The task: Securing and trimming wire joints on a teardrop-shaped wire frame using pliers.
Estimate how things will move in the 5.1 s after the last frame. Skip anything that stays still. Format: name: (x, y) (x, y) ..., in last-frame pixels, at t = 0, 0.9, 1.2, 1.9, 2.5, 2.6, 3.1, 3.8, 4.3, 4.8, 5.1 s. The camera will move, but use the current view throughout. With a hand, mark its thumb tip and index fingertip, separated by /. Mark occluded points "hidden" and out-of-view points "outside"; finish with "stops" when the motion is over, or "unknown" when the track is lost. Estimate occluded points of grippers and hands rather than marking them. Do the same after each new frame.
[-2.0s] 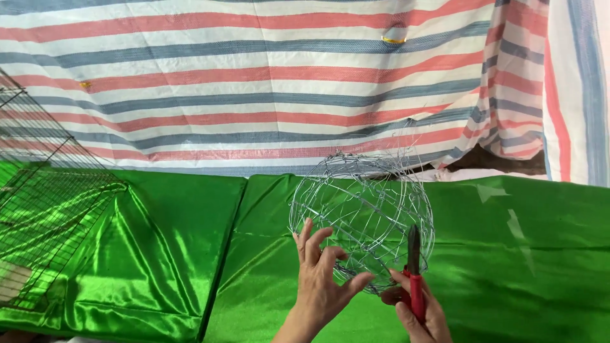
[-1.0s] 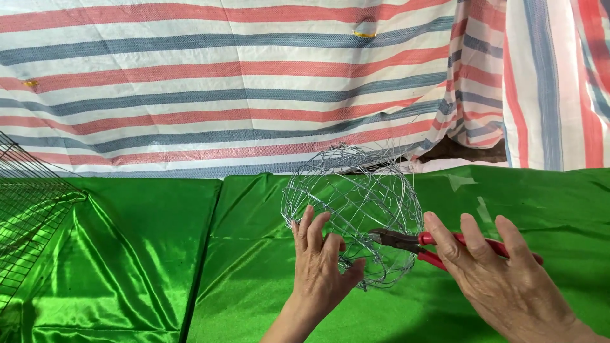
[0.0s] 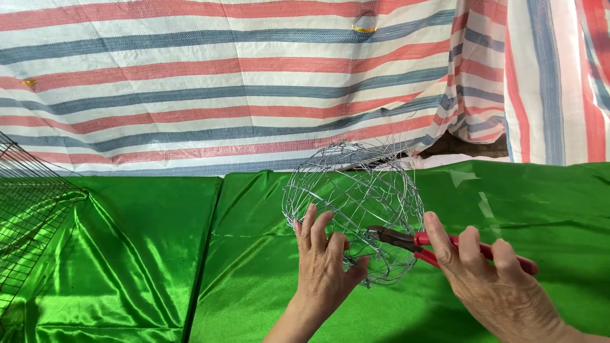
teardrop-shaped silver wire frame: (354, 212) (355, 213) (357, 217) (354, 218) (350, 216) (349, 217) (342, 207) (335, 209) (326, 209) (318, 213) (317, 214)
red-handled cutting pliers: (437, 248) (431, 254) (427, 251) (423, 252) (428, 255) (425, 252) (429, 241) (415, 234) (418, 240) (395, 256) (372, 229)
left hand: (364, 255)/(345, 250) (372, 261)/(351, 258) (372, 267)/(351, 261) (367, 268)/(347, 266) (361, 265)/(345, 264) (362, 265)/(344, 263) (346, 247)/(346, 220) (352, 241)/(347, 240) (339, 238)/(338, 229) (328, 225)/(327, 231) (323, 228)/(319, 234)
right hand: (466, 254)/(438, 223) (446, 286)/(455, 271) (450, 273)/(475, 275) (452, 278)/(477, 279) (456, 275)/(450, 259) (452, 273)/(447, 248) (456, 255)/(460, 238) (444, 234)/(448, 225) (449, 271)/(437, 236) (392, 281)/(379, 267) (367, 254)/(366, 231)

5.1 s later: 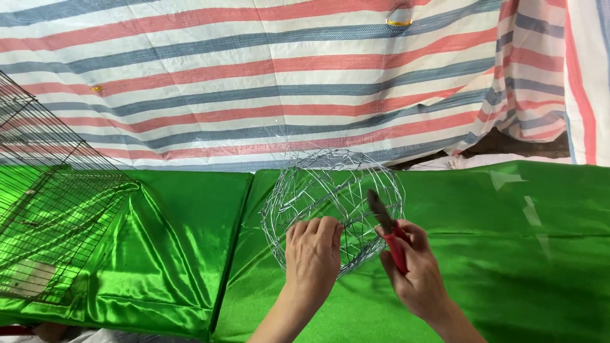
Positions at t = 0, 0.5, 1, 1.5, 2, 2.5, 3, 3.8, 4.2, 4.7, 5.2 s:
teardrop-shaped silver wire frame: (333, 213) (334, 214) (336, 216) (332, 219) (331, 218) (332, 218) (332, 217) (334, 217) (352, 220) (362, 220) (381, 194)
red-handled cutting pliers: (389, 232) (384, 224) (346, 191) (339, 192) (338, 191) (339, 194) (331, 194) (350, 201) (392, 211) (403, 242) (433, 251)
left hand: (337, 228)/(333, 234) (325, 237)/(331, 239) (340, 236)/(336, 239) (337, 238)/(331, 248) (341, 235)/(336, 243) (336, 237)/(331, 245) (335, 234)/(326, 244) (351, 288)/(342, 268) (346, 279)/(361, 273) (360, 279)/(333, 249) (333, 218)/(347, 224)
right hand: (382, 257)/(382, 233) (379, 249)/(383, 234) (337, 226)/(363, 218) (346, 223)/(356, 209) (342, 221)/(353, 204) (344, 223)/(355, 207) (339, 224)/(349, 208) (353, 231)/(363, 217) (385, 247)/(394, 237) (396, 279)/(393, 257) (425, 290)/(413, 267)

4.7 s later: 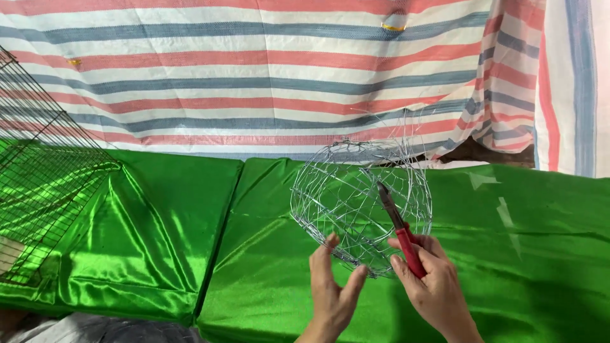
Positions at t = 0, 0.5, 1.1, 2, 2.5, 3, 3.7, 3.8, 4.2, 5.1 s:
teardrop-shaped silver wire frame: (361, 207) (385, 181) (362, 180) (387, 166) (378, 163) (369, 163) (360, 142) (363, 141) (357, 145) (312, 148)
red-handled cutting pliers: (400, 229) (430, 236) (422, 266) (453, 260) (447, 246) (458, 225) (446, 218) (446, 217) (438, 240) (388, 284)
left hand: (358, 262)/(332, 235) (337, 202)/(349, 208) (357, 174)/(338, 194) (411, 178)/(386, 189) (405, 181)/(380, 189) (400, 180)/(374, 193) (394, 201)/(365, 188) (395, 201)/(365, 187) (386, 197)/(351, 188) (336, 233)/(318, 238)
right hand: (393, 263)/(390, 243) (422, 271)/(409, 251) (430, 304)/(406, 271) (460, 300)/(443, 269) (468, 275)/(466, 218) (496, 217)/(485, 197) (482, 208)/(466, 192) (483, 210)/(469, 193) (458, 264)/(447, 214) (402, 313)/(383, 294)

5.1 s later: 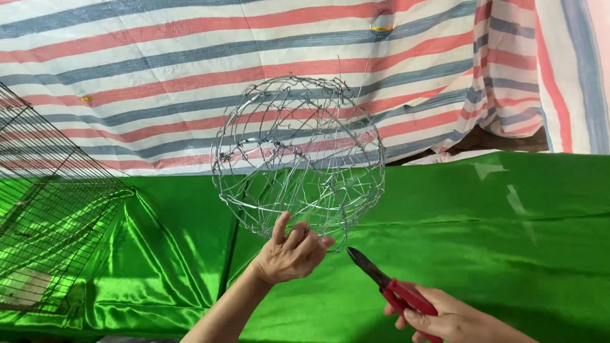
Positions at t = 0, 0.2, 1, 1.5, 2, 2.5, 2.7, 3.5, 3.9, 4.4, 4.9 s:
teardrop-shaped silver wire frame: (299, 160) (302, 179) (304, 216) (304, 220) (322, 222) (323, 190) (313, 196) (349, 205) (354, 209) (355, 212) (359, 206)
red-handled cutting pliers: (390, 286) (373, 295) (368, 313) (365, 312) (363, 304) (370, 288) (366, 289) (360, 301) (361, 302) (371, 294) (370, 286)
left hand: (331, 240)/(314, 247) (331, 255)/(315, 261) (328, 286)/(320, 286) (321, 304)/(327, 289) (326, 307)/(333, 290) (315, 257)/(321, 254) (319, 262)/(320, 259) (311, 262)/(308, 253) (323, 260)/(325, 261) (327, 265)/(325, 254) (320, 257)/(306, 244)
right hand: (404, 314)/(386, 296) (385, 316)/(369, 305) (377, 329)/(367, 321) (374, 334)/(367, 304) (376, 331)/(373, 298) (374, 311)/(370, 291) (370, 310)/(365, 290) (362, 318)/(358, 304) (362, 322)/(355, 315) (376, 319)/(375, 294) (372, 309)/(370, 287)

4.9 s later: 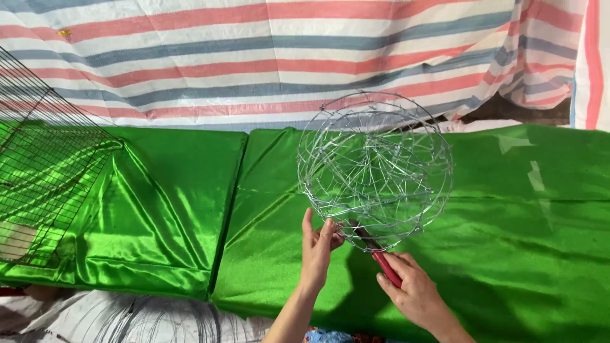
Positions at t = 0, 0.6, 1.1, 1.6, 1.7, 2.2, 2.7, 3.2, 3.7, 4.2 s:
teardrop-shaped silver wire frame: (375, 171) (368, 165) (379, 125) (402, 79) (409, 79) (458, 127) (468, 148) (439, 151) (407, 131) (387, 116)
red-handled cutting pliers: (377, 254) (389, 243) (408, 225) (393, 223) (387, 225) (379, 254) (371, 255) (368, 260) (373, 242) (383, 231)
left hand: (328, 223)/(313, 208) (336, 227)/(323, 204) (327, 155)/(324, 166) (317, 114)/(316, 131) (316, 122)/(313, 134) (313, 159)/(309, 167) (322, 163)/(309, 181) (320, 165)/(314, 182) (315, 162)/(315, 177) (333, 156)/(323, 184)
right hand: (378, 278)/(376, 256) (389, 269)/(382, 250) (410, 253)/(398, 227) (419, 241)/(389, 224) (414, 244)/(383, 228) (401, 279)/(374, 258) (388, 266)/(381, 260) (382, 263)/(369, 265) (367, 261)/(384, 234) (376, 250)/(399, 220)

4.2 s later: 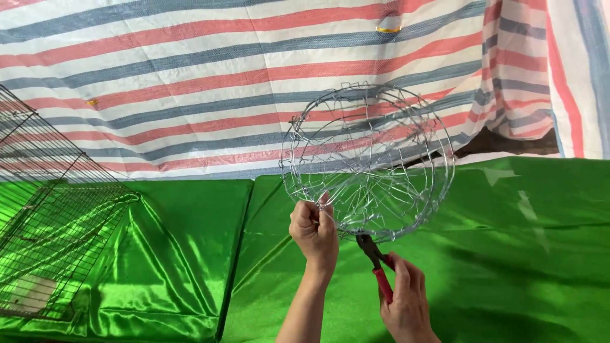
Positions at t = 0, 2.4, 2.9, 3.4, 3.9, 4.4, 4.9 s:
teardrop-shaped silver wire frame: (367, 162) (327, 168) (335, 162) (320, 192) (313, 203) (301, 204) (290, 202)
red-handled cutting pliers: (380, 267) hidden (401, 289) (393, 282) (355, 238) (326, 234) (319, 228)
left hand: (324, 198)/(317, 224) (257, 219)/(265, 225) (274, 220)/(279, 213) (290, 232)/(300, 245) (286, 253)/(299, 260) (304, 292)/(286, 274) (284, 249)/(275, 241)

